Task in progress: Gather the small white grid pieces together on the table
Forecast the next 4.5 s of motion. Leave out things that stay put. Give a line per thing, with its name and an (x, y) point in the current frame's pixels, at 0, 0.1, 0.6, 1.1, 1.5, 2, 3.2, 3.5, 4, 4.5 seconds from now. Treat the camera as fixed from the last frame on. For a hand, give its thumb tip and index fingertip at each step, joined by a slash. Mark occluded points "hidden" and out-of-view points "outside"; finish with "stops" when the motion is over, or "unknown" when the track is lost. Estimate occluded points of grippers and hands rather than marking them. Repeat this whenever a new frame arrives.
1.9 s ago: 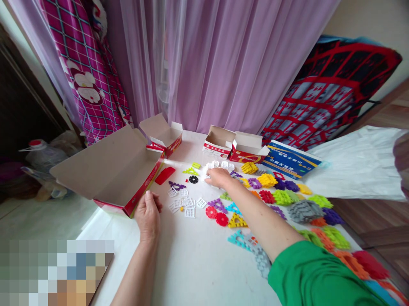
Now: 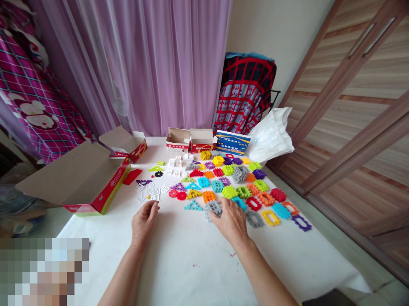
white grid piece: (165, 189) (165, 189) (165, 189) (166, 187) (164, 187) (167, 184) (169, 171) hidden hidden hidden
white grid piece: (155, 190) (155, 190) (155, 190) (155, 190) (155, 190) (155, 190) (155, 190) (155, 190) (155, 191) (165, 182)
left hand: (157, 204)/(157, 205) (157, 204)/(157, 204) (157, 202)/(157, 204) (127, 182)/(134, 187) stops
right hand: (213, 212)/(218, 203) (211, 212)/(218, 203) (204, 202)/(205, 204) (166, 190)/(169, 186) (164, 188)/(166, 184) (167, 187)/(167, 184) (168, 174)/(170, 172) (166, 176)/(164, 177) (156, 195)/(157, 189) (167, 186)/(166, 182)

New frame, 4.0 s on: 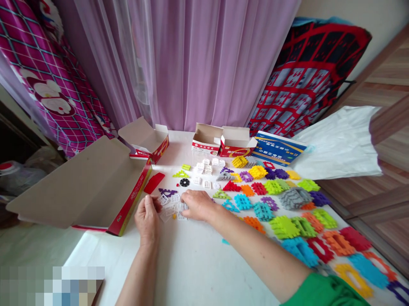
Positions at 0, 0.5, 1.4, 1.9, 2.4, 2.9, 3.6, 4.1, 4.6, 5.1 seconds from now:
white grid piece: (182, 207) (193, 195) (197, 176) (196, 180) hidden hidden hidden hidden hidden hidden
white grid piece: (176, 199) (176, 199) (176, 199) (176, 199) (176, 199) (182, 189) (189, 194) (192, 190) (197, 179) (196, 180)
right hand: (183, 212)/(183, 203) (196, 201)/(194, 194) (197, 181)/(199, 177) (198, 185)/(192, 179) (187, 194)/(182, 192) (181, 194)/(178, 194) (195, 199)/(193, 195) (195, 194)/(191, 185) (201, 183)/(197, 174) (183, 204)/(179, 198)

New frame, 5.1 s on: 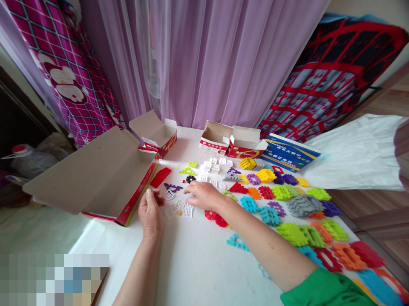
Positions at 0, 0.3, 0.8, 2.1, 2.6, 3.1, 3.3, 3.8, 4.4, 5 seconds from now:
white grid piece: (181, 204) (183, 202) (200, 194) (213, 182) (214, 180) (213, 182) (213, 182) hidden hidden hidden
white grid piece: (189, 206) (189, 206) (189, 206) (189, 206) (189, 206) (188, 206) (193, 209) (205, 175) hidden hidden
white grid piece: (188, 212) (188, 212) (188, 212) (188, 212) (188, 212) (188, 212) (192, 216) (197, 206) (196, 207) (198, 201)
right hand: (188, 200)/(184, 194) (181, 207)/(180, 201) (201, 196)/(200, 190) (215, 187)/(213, 179) (215, 185)/(215, 180) (196, 217)/(188, 214) (196, 219)/(195, 213) (205, 179)/(207, 177) (201, 205)/(197, 198) (199, 199)/(198, 197)

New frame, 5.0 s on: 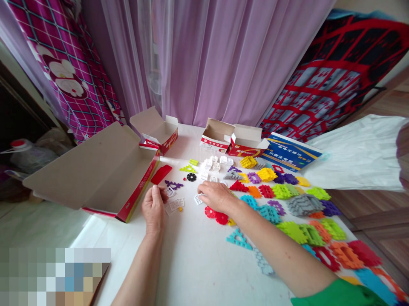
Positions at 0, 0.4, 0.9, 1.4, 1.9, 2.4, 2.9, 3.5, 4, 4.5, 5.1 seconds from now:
white grid piece: (199, 199) (202, 195) (205, 173) hidden hidden hidden hidden hidden hidden hidden hidden
white grid piece: (180, 202) (180, 202) (180, 202) (180, 202) (195, 196) (202, 193) (219, 178) (221, 183) hidden hidden hidden
white grid piece: (174, 205) (174, 205) (174, 205) (174, 205) (174, 205) (174, 205) (174, 205) (183, 199) (199, 182) (205, 174) hidden
left hand: (157, 185)/(164, 191) (157, 185)/(164, 191) (153, 185)/(161, 190) (147, 187)/(158, 190) (151, 185)/(160, 190) (150, 185)/(160, 190) (150, 186)/(159, 190) stops
right hand: (199, 197)/(199, 195) (204, 199)/(202, 192) (204, 177)/(206, 171) (185, 208)/(180, 200) (198, 201)/(204, 200) (205, 196)/(205, 190) (216, 182)/(217, 177) (187, 198)/(193, 192) (200, 187)/(201, 181) (204, 177)/(205, 172) (174, 199)/(177, 189)

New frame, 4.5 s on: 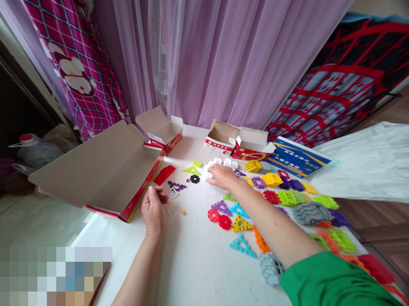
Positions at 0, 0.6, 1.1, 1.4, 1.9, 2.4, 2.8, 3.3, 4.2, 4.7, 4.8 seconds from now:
white grid piece: (173, 194) (178, 196) (187, 199) (191, 198) (211, 176) (209, 175) hidden hidden hidden hidden hidden
clear square frame piece: (173, 210) (173, 210) (173, 210) (173, 210) (173, 210) (173, 210) (172, 214) (209, 176) hidden hidden hidden
purple triangle piece: (176, 187) (176, 187) (176, 187) (176, 187) (176, 187) (176, 187) (176, 187) (176, 187) (177, 198) (180, 201) (187, 197)
right hand: (208, 179)/(209, 174) (176, 200)/(180, 191) (191, 199)/(181, 195) (195, 202)/(192, 197) (211, 177)/(214, 175) (207, 177)/(208, 177) (167, 217)/(176, 205) (206, 179)/(206, 173) (178, 201)/(180, 194) (185, 197)/(185, 194) (194, 196)/(192, 193)

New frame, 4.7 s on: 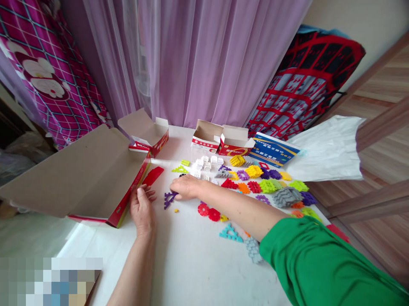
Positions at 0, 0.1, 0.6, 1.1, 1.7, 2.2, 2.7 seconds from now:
purple triangle piece: (169, 199) (176, 195) (198, 190) (194, 187) (196, 188) (210, 198) (210, 200)
right hand: (176, 197)/(175, 193) (184, 194)/(182, 192) (204, 191)/(202, 190) (201, 190)/(198, 187) (200, 194)/(200, 188) (214, 204)/(212, 195) (211, 207)/(210, 199)

